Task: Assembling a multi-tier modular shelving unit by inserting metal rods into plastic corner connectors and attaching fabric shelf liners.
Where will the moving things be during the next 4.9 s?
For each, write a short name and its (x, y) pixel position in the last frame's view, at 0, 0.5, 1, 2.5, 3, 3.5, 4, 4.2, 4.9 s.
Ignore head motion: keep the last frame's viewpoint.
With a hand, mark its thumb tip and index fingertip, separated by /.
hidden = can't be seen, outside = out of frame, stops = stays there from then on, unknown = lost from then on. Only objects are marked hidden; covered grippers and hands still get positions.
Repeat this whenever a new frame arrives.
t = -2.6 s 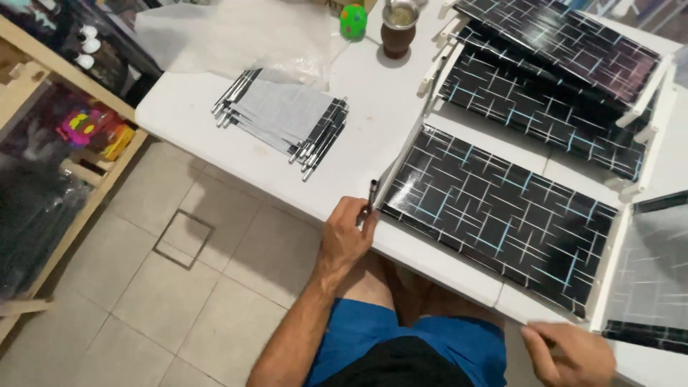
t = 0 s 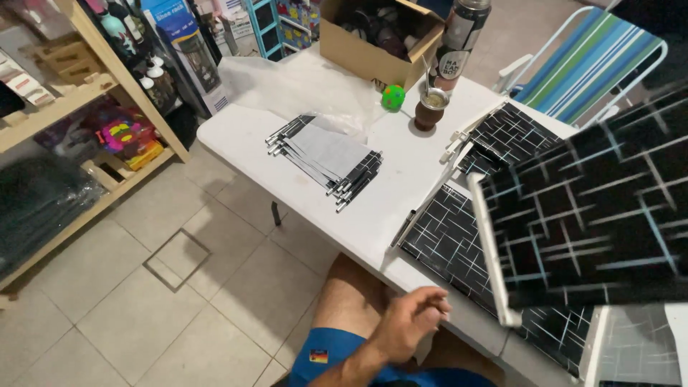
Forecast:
black patterned shelf panel with white end brackets: hidden (582, 321) (576, 334) (502, 187) (502, 188) (513, 194) (515, 190) (510, 190) (483, 190)
black shelf base with fabric side panels: (489, 269) (489, 269) (489, 269) (442, 224) (443, 226) (455, 234) (454, 234) (454, 238) (443, 233)
left hand: (439, 310)/(448, 296) (463, 357)/(458, 335) (461, 331)/(464, 312) (476, 142)/(491, 139) (476, 141)/(493, 138) (486, 143)/(500, 142) (490, 145)/(502, 139) (488, 142)/(502, 142) (482, 140)/(497, 138)

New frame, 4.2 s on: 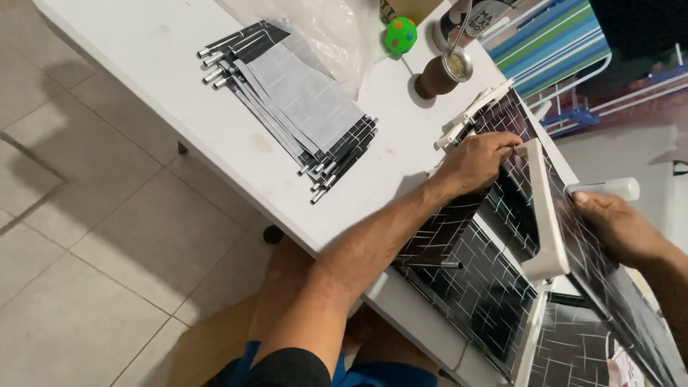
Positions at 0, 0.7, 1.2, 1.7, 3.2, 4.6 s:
black patterned shelf panel with white end brackets: (602, 279) (584, 277) (595, 275) (581, 278) (545, 276) (593, 289)
black shelf base with fabric side panels: (473, 285) (472, 283) (473, 286) (472, 285) (464, 295) (495, 350)
left hand: (508, 146)/(522, 152) (510, 147)/(525, 148) (515, 154)/(522, 144) (516, 152)/(523, 145) (492, 155)/(489, 131) (468, 292)/(443, 277)
right hand: (574, 197)/(571, 225) (572, 189)/(570, 221) (574, 187)/(562, 212) (570, 191)/(576, 223) (516, 120)/(498, 144) (454, 271)/(462, 248)

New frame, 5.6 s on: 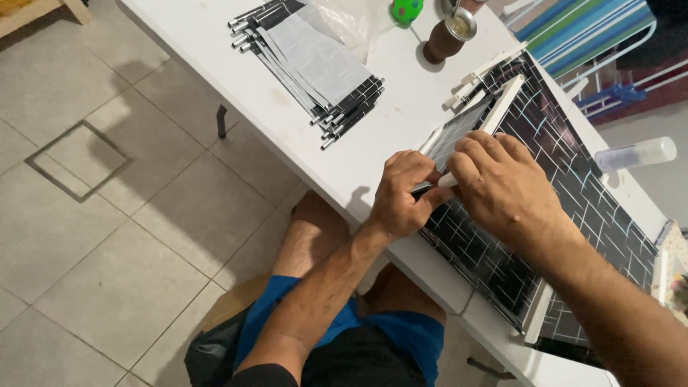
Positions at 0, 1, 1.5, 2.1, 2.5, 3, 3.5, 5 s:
black patterned shelf panel with white end brackets: (570, 188) (623, 229) (659, 269) (650, 261) (651, 258) (654, 260) (659, 254) (628, 253)
black shelf base with fabric side panels: (484, 258) (562, 284) (589, 294) (563, 290) (556, 284) (552, 280) (547, 273) (544, 291)
left hand: (455, 190)/(437, 191) (528, 242)/(527, 225) outside/(631, 372) (605, 378)/(615, 365) (614, 378)/(616, 366) (611, 371)/(622, 359) (618, 355)/(631, 350) outside
right hand: (436, 189)/(456, 171) (615, 386)/(613, 380) (578, 358)/(572, 343) (570, 354)/(552, 337) (570, 347)/(552, 327) (579, 347)/(562, 329) (583, 339)/(566, 324) (670, 269)/(647, 238)

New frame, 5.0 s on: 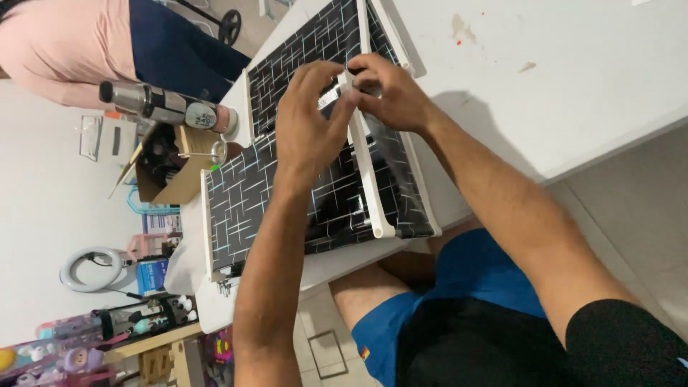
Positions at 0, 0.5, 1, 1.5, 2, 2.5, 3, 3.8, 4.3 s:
black patterned shelf panel with white end brackets: (282, 193) (286, 189) (286, 186) (286, 189) (259, 204) (278, 188) (333, 135) (162, 308) (138, 322)
black shelf base with fabric side panels: (360, 215) (363, 208) (363, 207) (364, 210) (351, 229) (351, 229) (314, 228) outside outside
left hand: (355, 90)/(343, 70) (349, 85)/(344, 70) (347, 88)/(349, 74) (350, 86)/(348, 79) (309, 92)/(296, 60) (201, 285)/(202, 275) (265, 283)/(257, 278) outside/(32, 352) outside/(42, 342)
right hand: (343, 94)/(347, 64) (347, 87)/(359, 94) (343, 90)/(348, 90) (346, 91)/(350, 89) (350, 154)/(348, 156) (409, 186)/(388, 169) (484, 136)/(464, 102) (144, 378)/(74, 253) outside/(40, 298)

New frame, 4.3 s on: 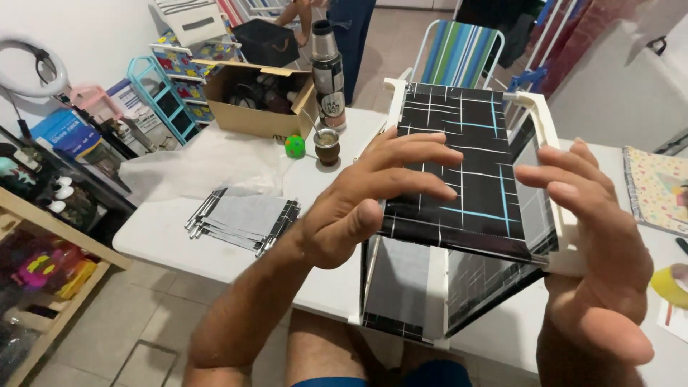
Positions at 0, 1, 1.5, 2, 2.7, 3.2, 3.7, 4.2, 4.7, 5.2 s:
black patterned shelf panel with white end brackets: (500, 253) (496, 240) (504, 243) (465, 238) (523, 215) (491, 185) (482, 181) (495, 193) stops
black shelf base with fabric side panels: (371, 253) (369, 248) (370, 248) (323, 242) (363, 202) (373, 182) (395, 191) (415, 199) (420, 191) (412, 198)
left hand: (373, 206)/(450, 198) (419, 114)/(400, 56) (361, 195)/(358, 169) (356, 220)/(372, 233) (385, 236)/(392, 233) (365, 218)/(383, 218) (391, 278)/(387, 240) (385, 229)/(429, 195) (405, 234)/(439, 194) (389, 235)/(389, 203)
right hand: (640, 355)/(557, 193) (527, 78)/(500, 62) (488, 167)/(449, 157) (457, 243)/(443, 259) (462, 227)/(430, 225) (476, 234)/(455, 241) (473, 254)/(468, 232) (584, 266)/(538, 200) (571, 279)/(524, 193) (531, 226)/(531, 204)

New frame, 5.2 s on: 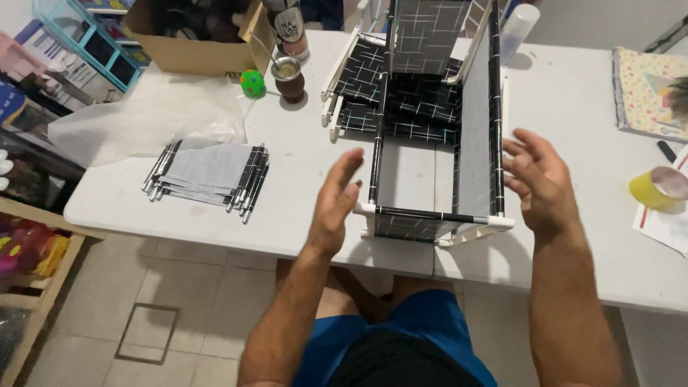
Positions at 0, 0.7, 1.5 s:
black patterned shelf panel with white end brackets: (480, 124) (420, 127) (410, 147)
black shelf base with fabric side panels: (382, 140) (379, 207) (395, 213)
left hand: (357, 186)/(357, 148) (374, 227)/(382, 240) (368, 343)/(374, 334)
right hand: (518, 160)/(517, 132) (534, 220)/(499, 206) (630, 226)/(619, 228)

